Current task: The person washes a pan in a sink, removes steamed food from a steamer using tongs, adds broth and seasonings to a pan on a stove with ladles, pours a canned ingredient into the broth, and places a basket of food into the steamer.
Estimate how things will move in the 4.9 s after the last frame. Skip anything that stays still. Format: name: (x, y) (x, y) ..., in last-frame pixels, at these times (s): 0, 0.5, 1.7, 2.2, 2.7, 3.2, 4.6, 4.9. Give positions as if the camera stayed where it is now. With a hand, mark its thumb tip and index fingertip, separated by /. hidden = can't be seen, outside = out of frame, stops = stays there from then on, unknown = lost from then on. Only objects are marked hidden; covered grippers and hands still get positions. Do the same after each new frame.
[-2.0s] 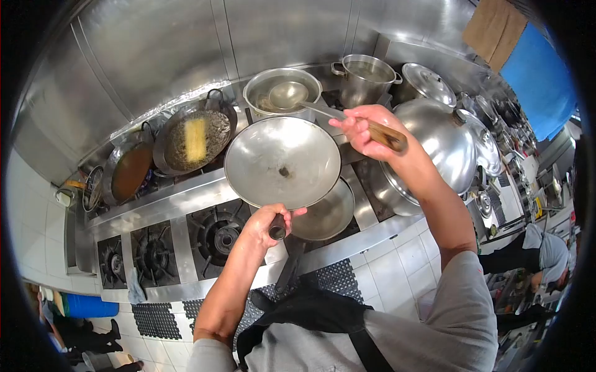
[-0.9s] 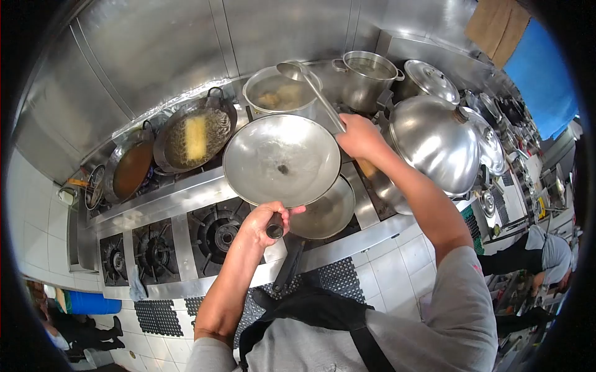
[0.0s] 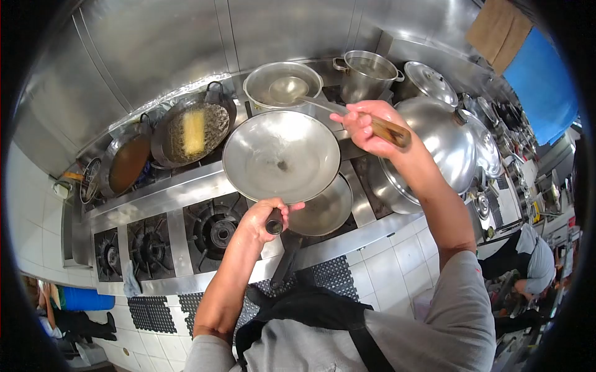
silver wok with dark handle: (281, 158) (281, 159) (280, 160) (281, 161) (282, 160) (282, 161) (223, 206) (211, 226)
metal ladle with wooden handle: (331, 107) (346, 161) (319, 98) (337, 131) (349, 156) (318, 105) (263, 238) (251, 263)
left hand: (284, 205)/(284, 207) (284, 205)/(283, 208) (281, 207)/(283, 209) (281, 206)/(282, 208) (281, 206)/(289, 210) (282, 208)/(289, 210) (218, 259)/(222, 260) (204, 276)/(212, 276)
right hand: (352, 106)/(335, 116) (372, 181)/(357, 181) (331, 94)/(319, 104) (369, 139)/(348, 144) (372, 194)/(361, 179) (324, 124)/(326, 127) (292, 285)/(288, 260) (259, 311)/(265, 289)

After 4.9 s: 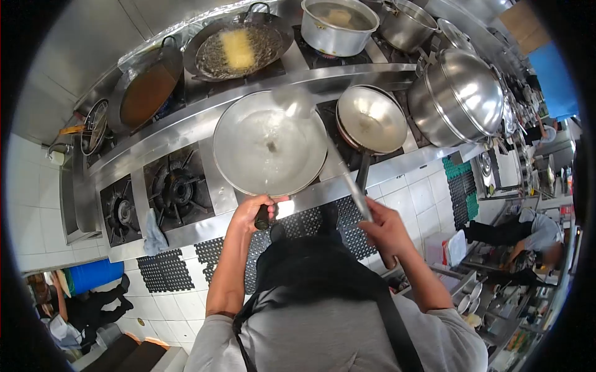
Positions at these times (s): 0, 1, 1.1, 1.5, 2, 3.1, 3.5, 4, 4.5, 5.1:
silver wok with dark handle: (270, 144) (268, 154) (268, 154) (268, 154) (268, 154) (268, 154) (268, 154) (267, 154) (261, 158) (263, 154)
metal ladle with wooden handle: (345, 174) (392, 161) stops
green long-neck lighter: hidden hidden hidden hidden outside (291, 237) (287, 212) (338, 293) (360, 315) (361, 314)
left hand: (272, 201)/(281, 201) (243, 227)/(260, 237) (265, 231)/(272, 241) (275, 232)/(273, 236) (258, 217)/(265, 216) (239, 253)/(239, 257) (187, 253)/(190, 254) (257, 226)/(256, 218) (234, 226)/(235, 219) (217, 209)/(217, 202)
right hand: (362, 227)/(360, 202) (385, 236)/(375, 237) (372, 256)/(362, 257) (320, 309)/(317, 303) outside (300, 239)/(293, 240) (293, 202)/(285, 207) (342, 297)/(339, 290) (358, 323)/(357, 314) (358, 324)/(358, 315)

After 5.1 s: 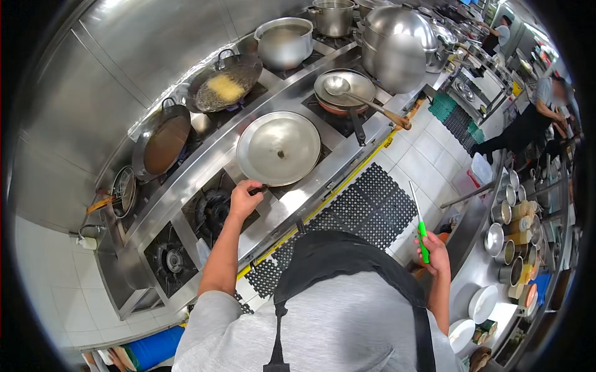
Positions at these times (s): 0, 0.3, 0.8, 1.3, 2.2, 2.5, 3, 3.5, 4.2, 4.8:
green long-neck lighter: (421, 226) (424, 225) (426, 222) (440, 217) hidden hidden hidden hidden hidden hidden
long metal tongs: hidden hidden hidden hidden hidden hidden hidden hidden (541, 171) (553, 137)
left hand: (260, 193)/(258, 189) (265, 192)/(259, 190) (264, 193)/(257, 192) (302, 309)/(393, 291) (475, 356)/(485, 369) (450, 236)/(447, 250) (323, 251)/(319, 255) (381, 204)/(379, 209) (421, 164)/(417, 169) (464, 128)/(459, 131)
right hand: (424, 238)/(420, 232) (427, 237)/(422, 232) (427, 234)/(424, 227) (442, 234)/(439, 224) unknown

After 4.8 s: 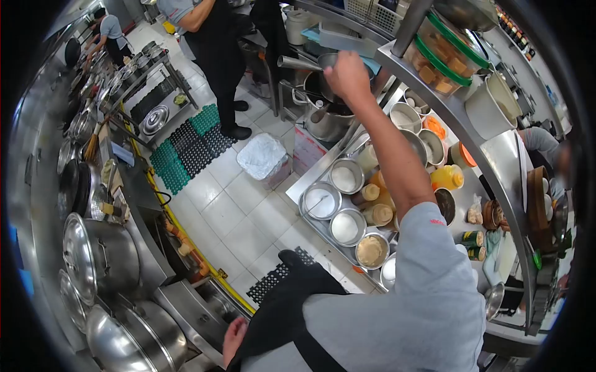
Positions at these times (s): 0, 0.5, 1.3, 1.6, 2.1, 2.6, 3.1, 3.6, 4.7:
long metal tongs: (298, 134) (41, 275) (180, 252) (157, 265) (81, 331) (72, 330) (76, 330) (80, 329) hidden
domed steel steamer lid: (116, 342) (116, 342) (120, 348) (111, 366) outside outside outside outside outside
round basket of dumplings: hidden hidden hidden (111, 336) (111, 336) (111, 336) (111, 336) (114, 338) outside
left hand: (244, 327)/(244, 320) (200, 276)/(161, 238) (93, 355)/(92, 356) unknown

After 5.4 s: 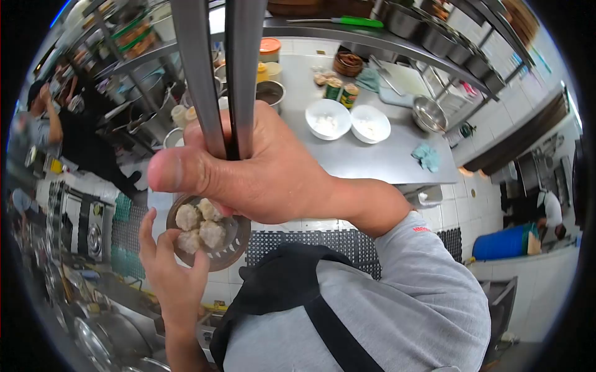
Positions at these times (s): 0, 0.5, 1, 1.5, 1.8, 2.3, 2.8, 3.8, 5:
long metal tongs: (226, 130) (431, 143) (432, 129) (252, 65) (122, 199) hidden hidden hidden (390, 139)
round basket of dumplings: (208, 231) (375, 170) (398, 151) stops
round basket of dumplings: outside outside outside outside outside outside outside hidden (330, 205)
round basket of dumplings: outside outside outside outside outside outside outside outside (359, 230)
left hand: (192, 253)/(178, 238) (247, 293)/(250, 278) (213, 313)/(214, 306) outside unknown
right hand: (147, 177)/(195, 189) (423, 129)/(418, 147) (425, 116)/(418, 125) (235, 62)/(221, 85) (97, 147)/(103, 163) unknown

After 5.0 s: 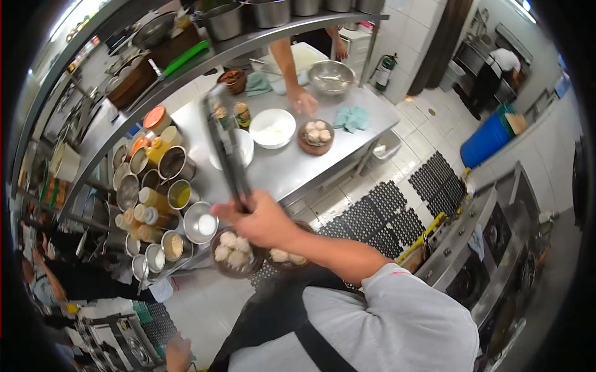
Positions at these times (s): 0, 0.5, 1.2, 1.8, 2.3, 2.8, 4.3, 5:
long metal tongs: (233, 172) (434, 164) (379, 76) (348, 66) (333, 60) (356, 51) (369, 69) (343, 89)
round basket of dumplings: (235, 253) (351, 190) (337, 97) (321, 76) (313, 64) (313, 55) (313, 55) hidden
round basket of dumplings: (289, 251) (387, 229) (369, 146) (333, 126) (315, 111) stops
left hand: (186, 345)/(179, 336) (259, 268)/(252, 258) (279, 237)/(275, 237) (286, 202)/(280, 206) (312, 232)/(304, 240) (334, 243)/(328, 250) (317, 242)/(311, 247) (336, 246)/(330, 245)
right hand: (213, 210)/(229, 223) (414, 147)/(410, 173) (365, 65)/(369, 84) (335, 61)/(334, 76) (321, 55)/(320, 66) (337, 55)/(336, 60) (355, 68)/(349, 81) (335, 82)/(334, 93)

